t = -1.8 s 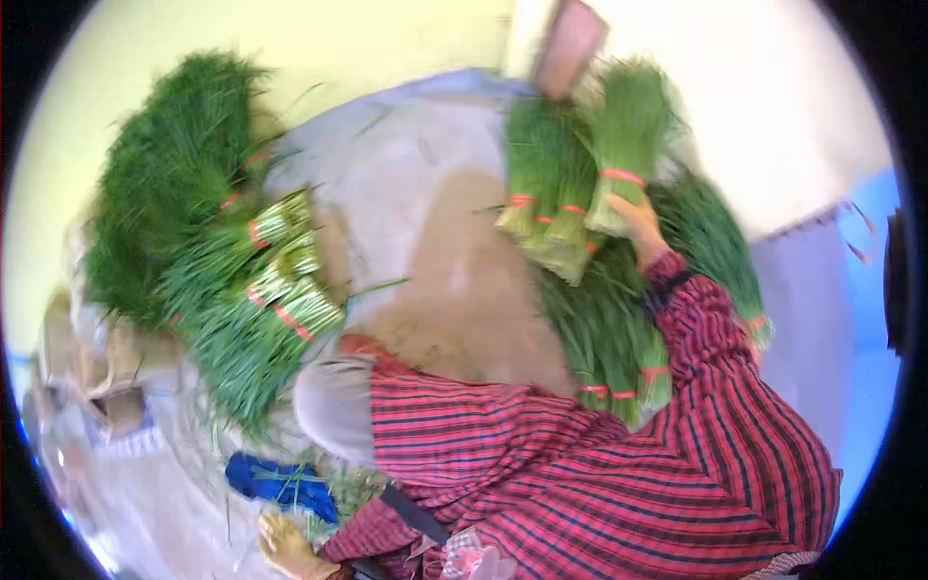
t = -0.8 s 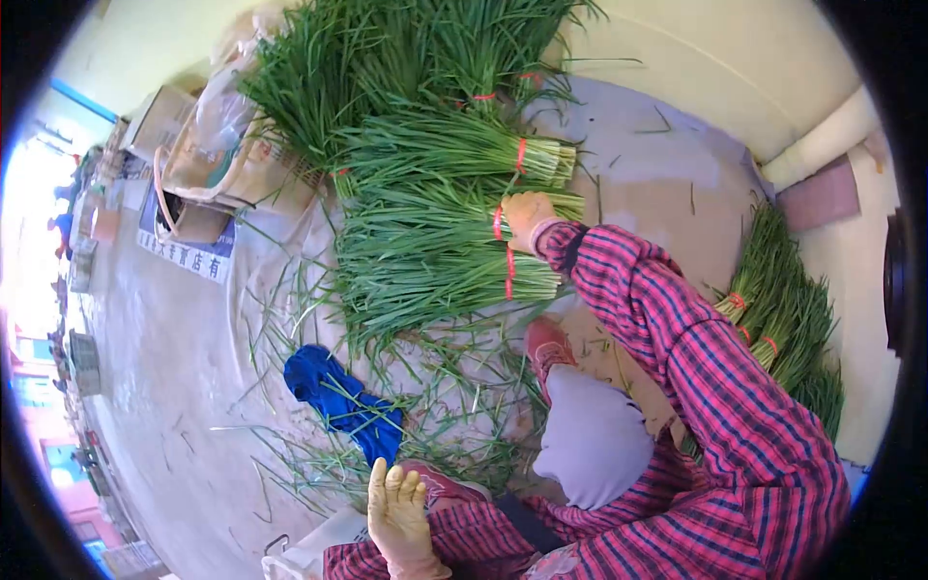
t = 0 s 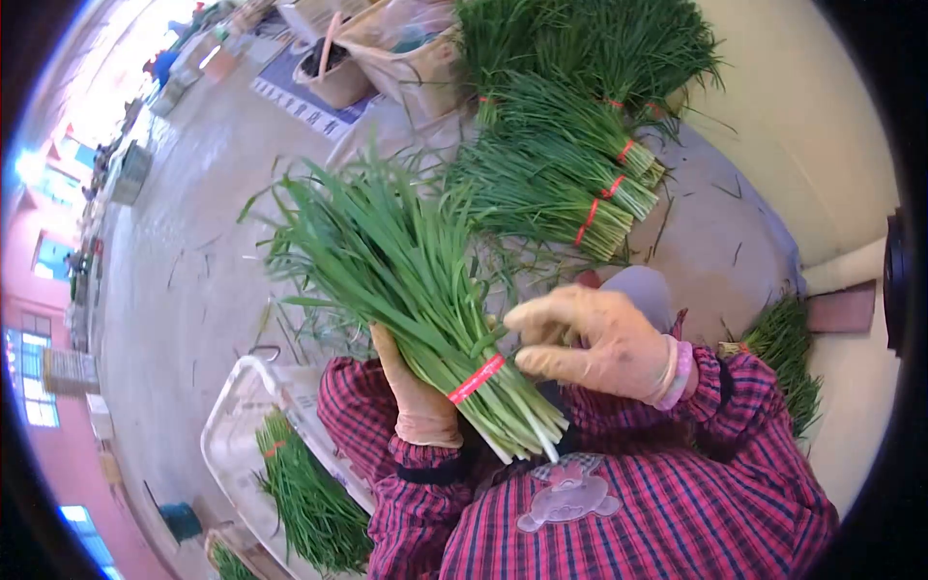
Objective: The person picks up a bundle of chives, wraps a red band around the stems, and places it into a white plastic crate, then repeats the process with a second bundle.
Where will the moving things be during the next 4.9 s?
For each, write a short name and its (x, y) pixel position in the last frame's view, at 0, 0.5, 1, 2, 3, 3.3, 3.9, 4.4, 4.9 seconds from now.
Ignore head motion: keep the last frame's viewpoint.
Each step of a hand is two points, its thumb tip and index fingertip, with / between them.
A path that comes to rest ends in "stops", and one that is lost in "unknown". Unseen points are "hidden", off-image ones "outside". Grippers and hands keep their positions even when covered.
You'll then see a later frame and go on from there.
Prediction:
chive bundle with red band: (409, 297) (392, 330) (387, 349) (441, 312) (400, 319) (388, 319) (387, 317) (431, 307) (441, 307)
left hand: (372, 323)/(437, 276) (351, 358)/(404, 317) (351, 378)/(402, 331) (422, 369)/(413, 349) (379, 357)/(381, 343) (375, 347)/(378, 329) (385, 368)/(403, 340) (423, 348)/(405, 326) (458, 344)/(419, 319)
right hand: (526, 373)/(516, 328) (442, 335)/(445, 333) (463, 364)/(456, 342) (477, 310)/(468, 288) (493, 313)/(498, 264) (457, 404)/(466, 314) (470, 387)/(448, 330) (473, 314)/(469, 293) (439, 331)/(413, 310)

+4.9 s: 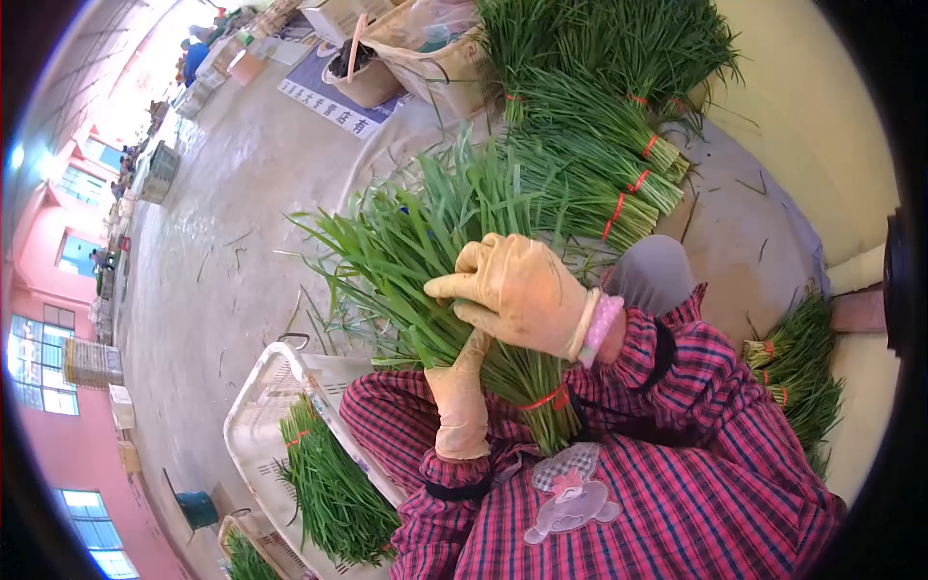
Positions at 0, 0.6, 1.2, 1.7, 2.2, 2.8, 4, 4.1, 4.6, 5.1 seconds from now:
chive bundle with red band: (467, 290) (465, 290) (478, 305) (486, 308) (476, 315) (449, 307) (477, 310) (472, 310) (463, 304) (476, 312)
left hand: (483, 326)/(446, 304) (487, 327)/(460, 306) (468, 346)/(444, 323) (460, 350)/(447, 330) (452, 351)/(439, 333) (456, 353)/(436, 332) (466, 342)/(439, 318) (468, 340)/(437, 319) (454, 345)/(436, 322) (450, 345)/(429, 323)
right hand: (464, 310)/(440, 289) (458, 306)/(459, 297) (509, 297)/(520, 262) (522, 300)/(526, 275) (523, 285)/(537, 257) (489, 364)/(509, 290) (530, 299)/(522, 290) (526, 298)/(527, 286) (507, 317)/(496, 301) (512, 319)/(514, 287)

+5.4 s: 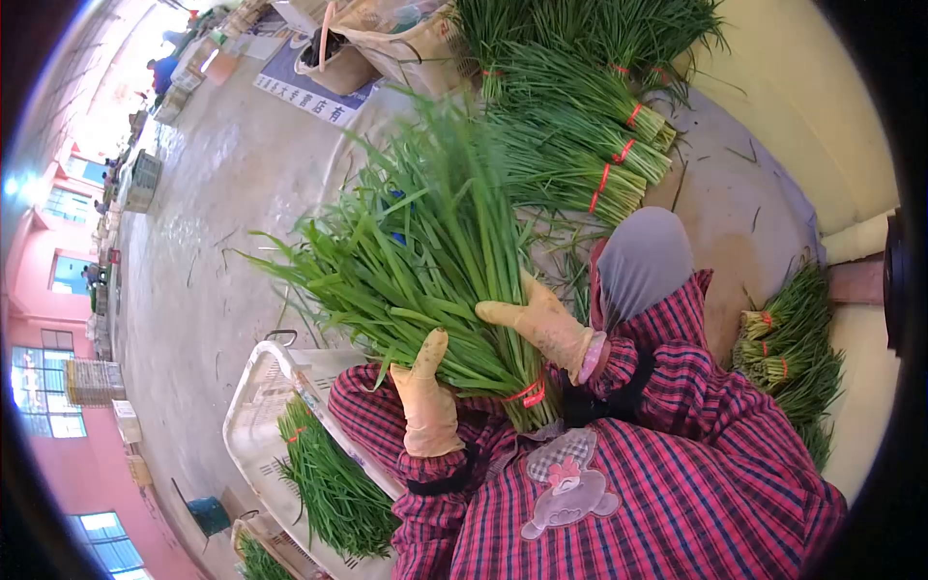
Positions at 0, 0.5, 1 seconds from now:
right hand: (481, 310)/(484, 274) (516, 250)/(542, 181) (455, 273)/(457, 257)

